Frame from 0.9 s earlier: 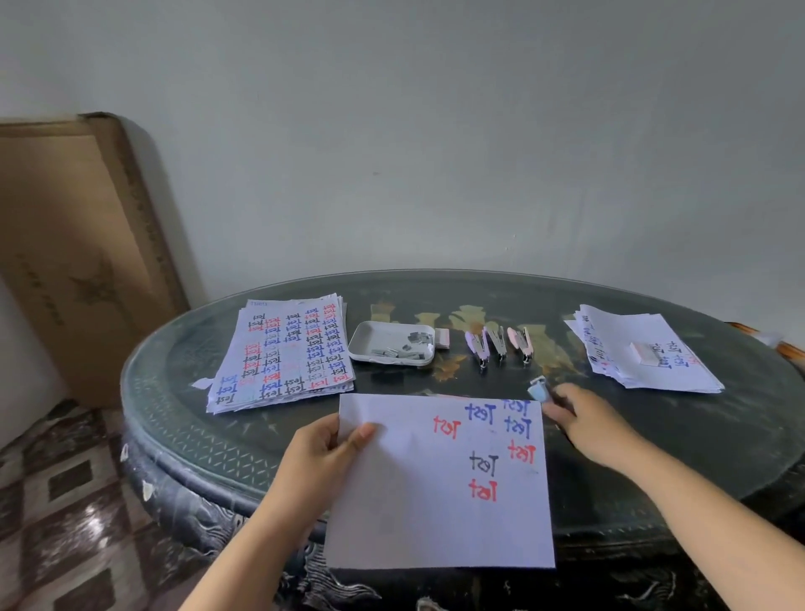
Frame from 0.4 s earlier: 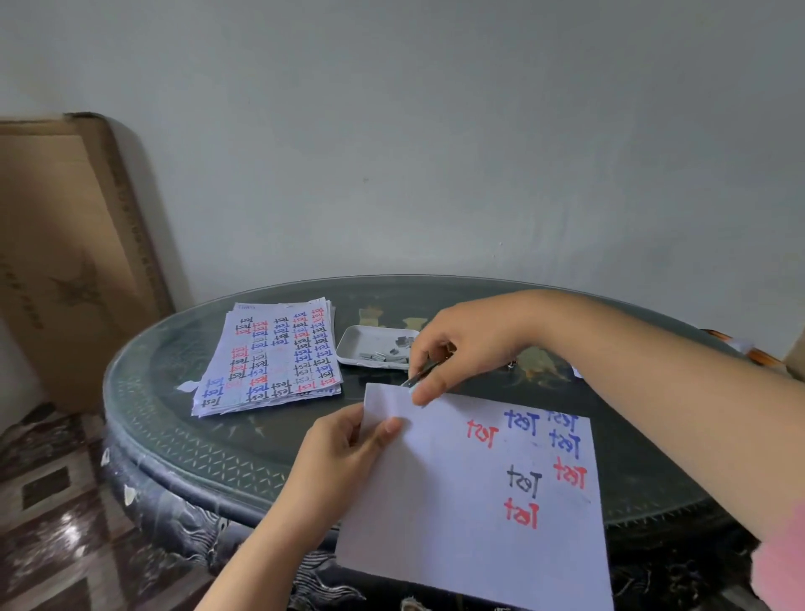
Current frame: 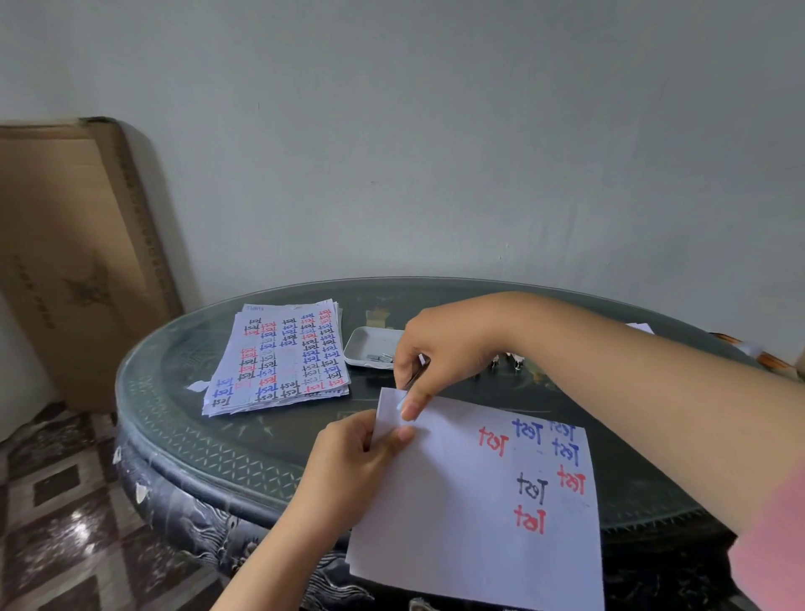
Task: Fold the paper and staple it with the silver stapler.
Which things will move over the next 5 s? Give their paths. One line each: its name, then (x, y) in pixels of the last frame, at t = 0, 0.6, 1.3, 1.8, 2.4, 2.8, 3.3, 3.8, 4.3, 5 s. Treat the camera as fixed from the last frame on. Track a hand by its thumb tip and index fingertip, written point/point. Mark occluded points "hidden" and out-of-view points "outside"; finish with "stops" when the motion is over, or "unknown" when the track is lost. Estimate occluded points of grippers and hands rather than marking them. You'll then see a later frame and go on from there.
white paper sheets with colored Test writing: (478, 500) (486, 503) (449, 508) (430, 501) (415, 506) (423, 510) (424, 511) (395, 486) (427, 459) (732, 367)
silver and light blue stapler: (411, 383) (406, 389) (475, 412) (491, 412) (529, 414) (532, 417) (532, 413) (532, 394) (529, 447) hidden
left hand: (411, 428)/(395, 457) (413, 430)/(385, 461) (387, 436)/(368, 466) (380, 424)/(361, 452) (349, 430)/(337, 459) (358, 436)/(348, 468) (355, 438)/(360, 444) (351, 431)/(334, 455) (387, 403)/(343, 433) (622, 356)/(611, 331)
right hand: (393, 421)/(402, 402) (391, 418)/(424, 387) (461, 449)/(477, 434) (476, 450)/(485, 425) (512, 454)/(523, 431) (521, 461)/(517, 446) (521, 453)/(523, 433) (534, 416)/(516, 394) (511, 444)/(517, 424) (766, 382)/(757, 387)

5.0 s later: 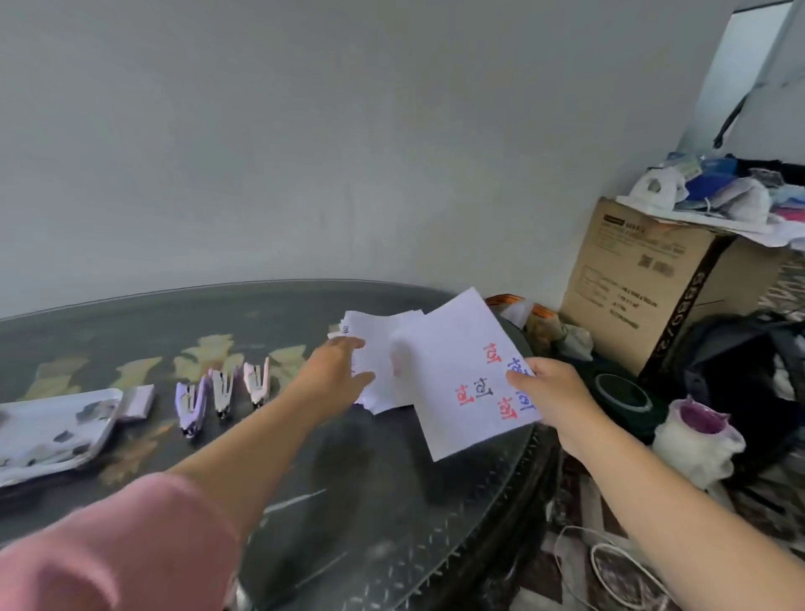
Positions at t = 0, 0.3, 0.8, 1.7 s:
white paper sheets with colored Test writing: (463, 373) (460, 362) (402, 351) (337, 364)
small pink staple box: (382, 383) (395, 377) (411, 369) (332, 371)
left hand: (372, 371)/(363, 338) (411, 370)/(396, 340) (420, 368)/(400, 342) (15, 479)/(10, 441)
right hand: (504, 373)/(500, 378) (491, 354)/(496, 345) (447, 354)/(461, 350) (182, 573)/(207, 542)

